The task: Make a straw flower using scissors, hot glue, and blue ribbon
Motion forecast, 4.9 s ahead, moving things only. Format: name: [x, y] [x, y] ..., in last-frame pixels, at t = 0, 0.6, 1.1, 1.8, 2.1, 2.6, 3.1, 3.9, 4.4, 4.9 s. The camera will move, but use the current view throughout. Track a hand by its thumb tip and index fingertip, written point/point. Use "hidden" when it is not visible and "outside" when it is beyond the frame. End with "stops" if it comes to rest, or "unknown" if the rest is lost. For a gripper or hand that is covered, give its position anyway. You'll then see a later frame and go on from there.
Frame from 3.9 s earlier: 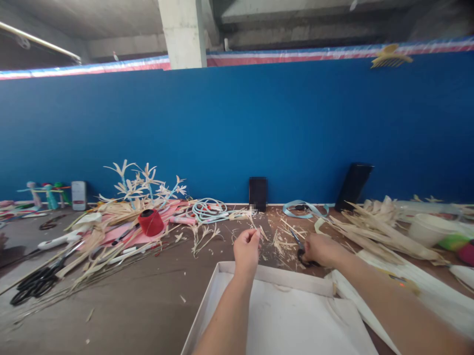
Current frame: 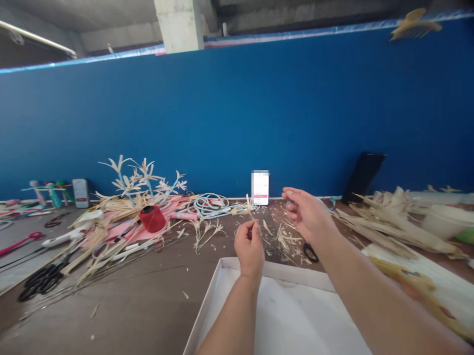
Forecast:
straw flower: [250, 211] [250, 211] [248, 210] [231, 210] [229, 210] [230, 209] [248, 209] [248, 211] [233, 209] [234, 207]
left hand: [255, 224]/[257, 223] [260, 224]/[258, 222] [256, 223]/[253, 220] [239, 219]/[237, 218] [236, 217]/[234, 217] [234, 216]/[233, 217] [253, 221]/[252, 221] [253, 222]/[253, 222] [239, 217]/[239, 217] [241, 218]/[240, 217]
right hand: [285, 194]/[284, 190] [283, 230]/[279, 231] [270, 251]/[262, 249] [259, 296]/[246, 295] [263, 325]/[250, 320] [263, 280]/[266, 287] [285, 232]/[281, 223] [298, 225]/[290, 228] [313, 220]/[306, 220] [290, 235]/[287, 238]

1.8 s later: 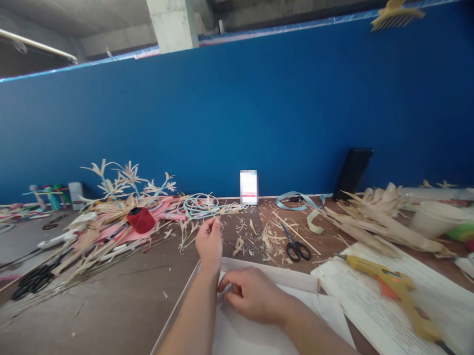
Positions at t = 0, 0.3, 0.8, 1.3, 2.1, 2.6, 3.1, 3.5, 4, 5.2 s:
straw flower: [213, 211] [210, 211] [211, 210] [229, 209] [229, 212] [214, 210] [215, 208] stops
left hand: [218, 219]/[219, 218] [216, 218]/[216, 217] [214, 217]/[215, 218] [233, 222]/[234, 222] [233, 223]/[235, 222] [218, 218]/[220, 217] [220, 218]/[222, 217] [222, 219]/[224, 218] [225, 219]/[227, 219] [226, 219]/[227, 218]
right hand: [232, 296]/[220, 295] [232, 324]/[221, 319] [232, 280]/[237, 287] [260, 233]/[260, 224] [273, 225]/[268, 228] [290, 220]/[286, 220] [271, 235]/[269, 237] [283, 230]/[279, 228] [253, 248]/[257, 248] [278, 241]/[270, 239]

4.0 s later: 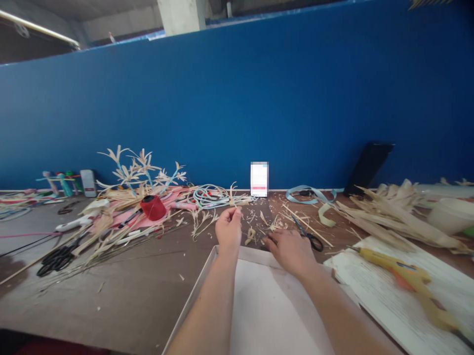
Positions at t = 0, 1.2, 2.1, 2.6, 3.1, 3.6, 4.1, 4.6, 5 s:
straw flower: [234, 197] [233, 197] [230, 196] [233, 197] [272, 211] [280, 213] [290, 209] [286, 212] [283, 213]
left hand: [240, 208]/[240, 209] [240, 208]/[241, 208] [237, 207]/[238, 207] [240, 208]/[241, 209] [272, 227]/[275, 230] [275, 231]/[278, 231] [269, 227]/[272, 230] [229, 210]/[230, 211] [238, 210]/[240, 219]
right hand: [266, 238]/[269, 239] [291, 232]/[282, 230] [280, 229]/[278, 220] [281, 220]/[284, 227] [275, 223]/[273, 222] [276, 222]/[276, 224] [284, 217]/[283, 219] [281, 220]/[280, 224] [278, 221]/[278, 225]

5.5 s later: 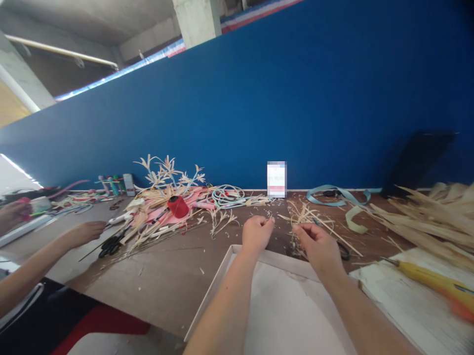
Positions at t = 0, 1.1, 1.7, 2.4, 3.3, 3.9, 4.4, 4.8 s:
straw flower: [301, 217] [297, 216] [309, 212] [309, 212] stops
thin wire stem: hidden hidden [287, 218] [293, 239] [293, 245] stops
left hand: [271, 220]/[266, 233] [260, 203]/[261, 202] [280, 226]/[283, 216] [292, 244]/[294, 232] [293, 251]/[296, 236] stops
right hand: [295, 226]/[295, 229] [293, 227]/[293, 232] [305, 221]/[302, 225] [307, 220]/[302, 220] [306, 221]/[303, 215] stops

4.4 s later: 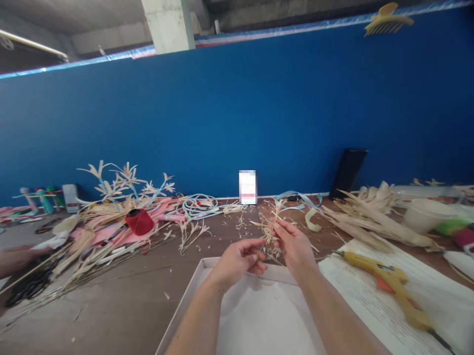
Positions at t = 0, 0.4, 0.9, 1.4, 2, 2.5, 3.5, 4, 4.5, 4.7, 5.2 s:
straw flower: [276, 213] [276, 213] [275, 213] [275, 214] [274, 214] [273, 215] [269, 216] [262, 218] stops
thin wire stem: [263, 250] [263, 251] [262, 252] [262, 252] [262, 253] [261, 254] [258, 263] [254, 268] [257, 268] [258, 269] [264, 275]
left hand: [262, 255]/[265, 241] [263, 256]/[265, 242] [263, 256]/[266, 243] [265, 258]/[267, 245] [265, 256]/[267, 245] [264, 257]/[267, 244] [260, 243]/[260, 240] [260, 242]/[260, 243] [261, 239]/[262, 242] [262, 238]/[261, 242] [252, 232]/[254, 231]
right hand: [274, 223]/[272, 219] [274, 224]/[272, 219] [274, 224]/[272, 219] [273, 224]/[271, 219] [272, 225]/[270, 220] [271, 225]/[268, 220] [267, 227]/[265, 227] [261, 232]/[258, 230] [263, 230]/[258, 225] [259, 231]/[258, 227] [262, 234]/[261, 233]

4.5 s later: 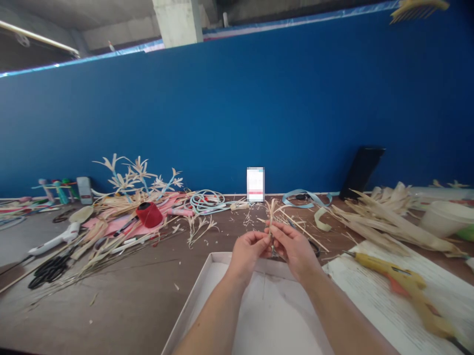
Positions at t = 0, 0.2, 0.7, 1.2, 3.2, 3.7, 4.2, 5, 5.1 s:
straw flower: [271, 212] [270, 212] [272, 214] [261, 219] [252, 214] stops
light blue ribbon: [304, 199] [304, 199] [304, 199] [304, 199] hidden [296, 195] [292, 191] [275, 220] [274, 221]
thin wire stem: [267, 264] [267, 265] [274, 271] [269, 280] [267, 264] stops
left hand: [272, 236]/[272, 239] [272, 235]/[271, 239] [262, 229]/[263, 228] [261, 230]/[263, 229] [254, 225]/[256, 229] [255, 224]/[257, 228] [255, 225]/[257, 228] [254, 224]/[256, 224] [254, 224]/[255, 224]
right hand: [273, 227]/[267, 222] [270, 228]/[268, 224] [273, 231]/[271, 230] [264, 238]/[264, 240] unknown

